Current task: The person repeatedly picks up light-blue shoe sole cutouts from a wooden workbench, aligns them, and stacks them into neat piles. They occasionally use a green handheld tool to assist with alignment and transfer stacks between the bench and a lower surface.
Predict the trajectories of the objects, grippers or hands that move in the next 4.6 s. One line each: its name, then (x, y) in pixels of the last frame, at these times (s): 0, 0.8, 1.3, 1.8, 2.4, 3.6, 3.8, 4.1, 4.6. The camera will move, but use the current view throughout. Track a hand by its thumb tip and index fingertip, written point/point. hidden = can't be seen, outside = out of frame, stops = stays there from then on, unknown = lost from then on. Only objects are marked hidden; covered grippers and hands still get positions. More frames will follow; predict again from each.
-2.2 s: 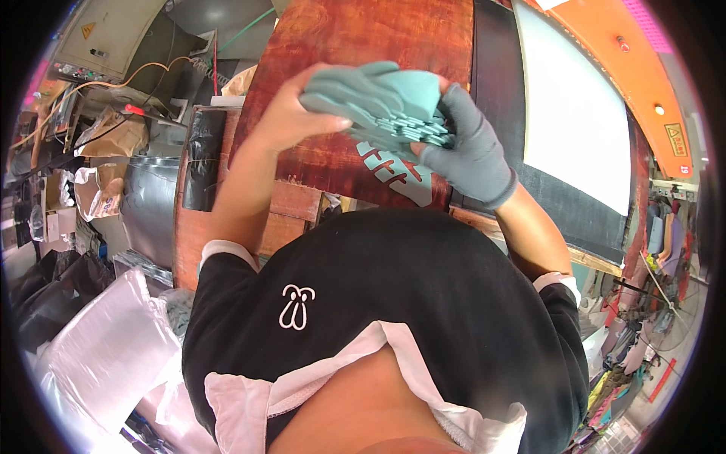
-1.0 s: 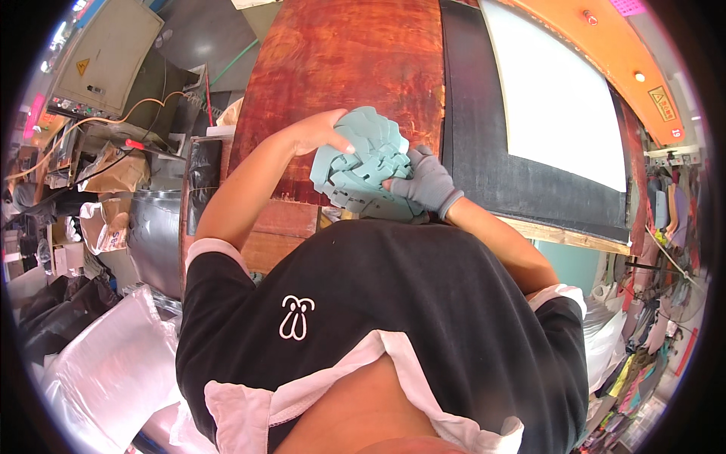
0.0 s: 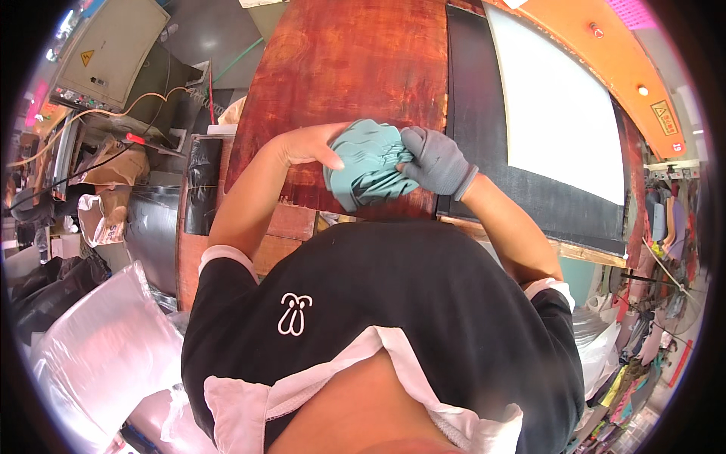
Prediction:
stack of light-blue sole cutouts: (370, 165) (366, 181) (370, 189) (372, 186) (376, 181) (374, 182) (374, 182) (372, 183) (376, 190)
left hand: (340, 167)/(376, 132) (373, 176)/(386, 174) (365, 195)/(374, 176) (364, 176)/(376, 162) (377, 196)/(381, 170) (371, 188)/(380, 166) (370, 181)/(379, 166) (370, 178)/(379, 164) (366, 196)/(380, 167)
right hand: (402, 168)/(408, 146) (390, 186)/(379, 140) (398, 196)/(388, 160) (403, 196)/(393, 145) (403, 195)/(397, 145) (405, 189)/(407, 181) (405, 187)/(406, 181) (406, 189)/(407, 183) (408, 192)/(409, 186)

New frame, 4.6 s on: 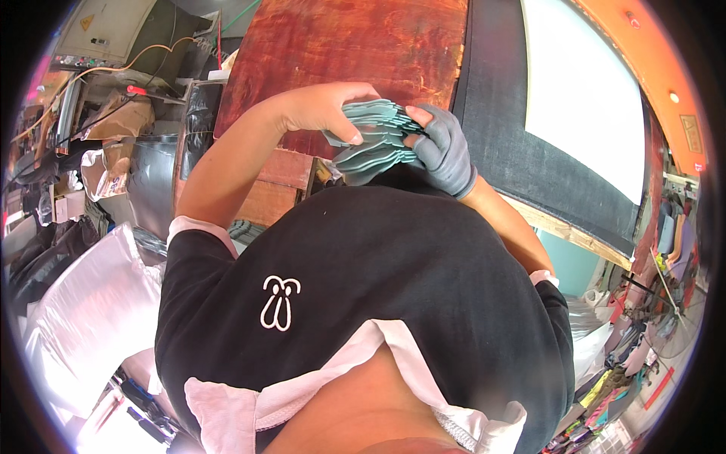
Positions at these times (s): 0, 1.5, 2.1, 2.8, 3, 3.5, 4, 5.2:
left hand: (359, 143)/(380, 113) (348, 162)/(375, 123) (371, 158)/(388, 116) (366, 131)/(386, 110) (365, 124)/(385, 106) (368, 121)/(387, 106) (363, 131)/(390, 104) (347, 139)/(375, 99)
right hand: (410, 144)/(410, 136) (408, 156)/(413, 146) (407, 146)/(412, 137) (400, 135)/(399, 120) (398, 133)/(394, 124) (403, 144)/(403, 141) (409, 160)/(409, 156) (401, 148)/(395, 139)

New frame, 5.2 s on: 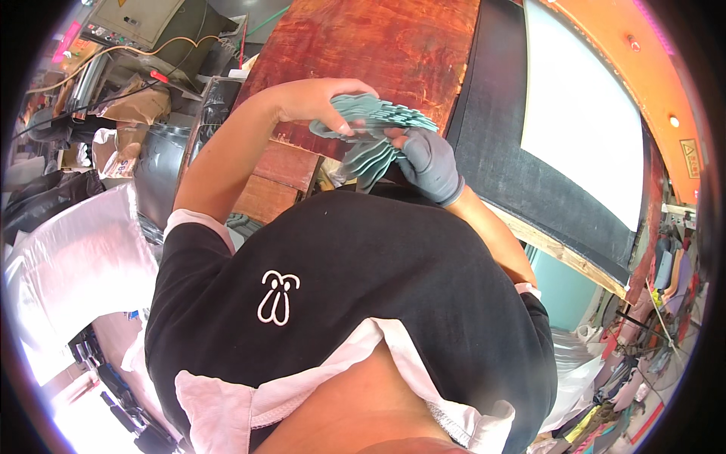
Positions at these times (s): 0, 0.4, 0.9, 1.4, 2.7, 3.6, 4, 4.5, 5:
stack of light-blue sole cutouts: (372, 131) (374, 133) (373, 133) (380, 127) (374, 139) (381, 148) (383, 143) (383, 126) (382, 133)
left hand: (348, 134)/(379, 104) (357, 128)/(378, 99) (362, 144)/(378, 105) (367, 120)/(382, 85) (371, 136)/(368, 118) (372, 120)/(399, 118) (382, 117)/(403, 115) (376, 121)/(398, 100) (388, 117)/(399, 108)
right hand: (399, 151)/(393, 139) (402, 152)/(392, 140) (396, 150)/(392, 132) (397, 148)/(388, 131) (396, 146)/(394, 125) (414, 146)/(407, 114) (405, 147)/(411, 108) (406, 135)/(399, 91) (399, 147)/(397, 93)

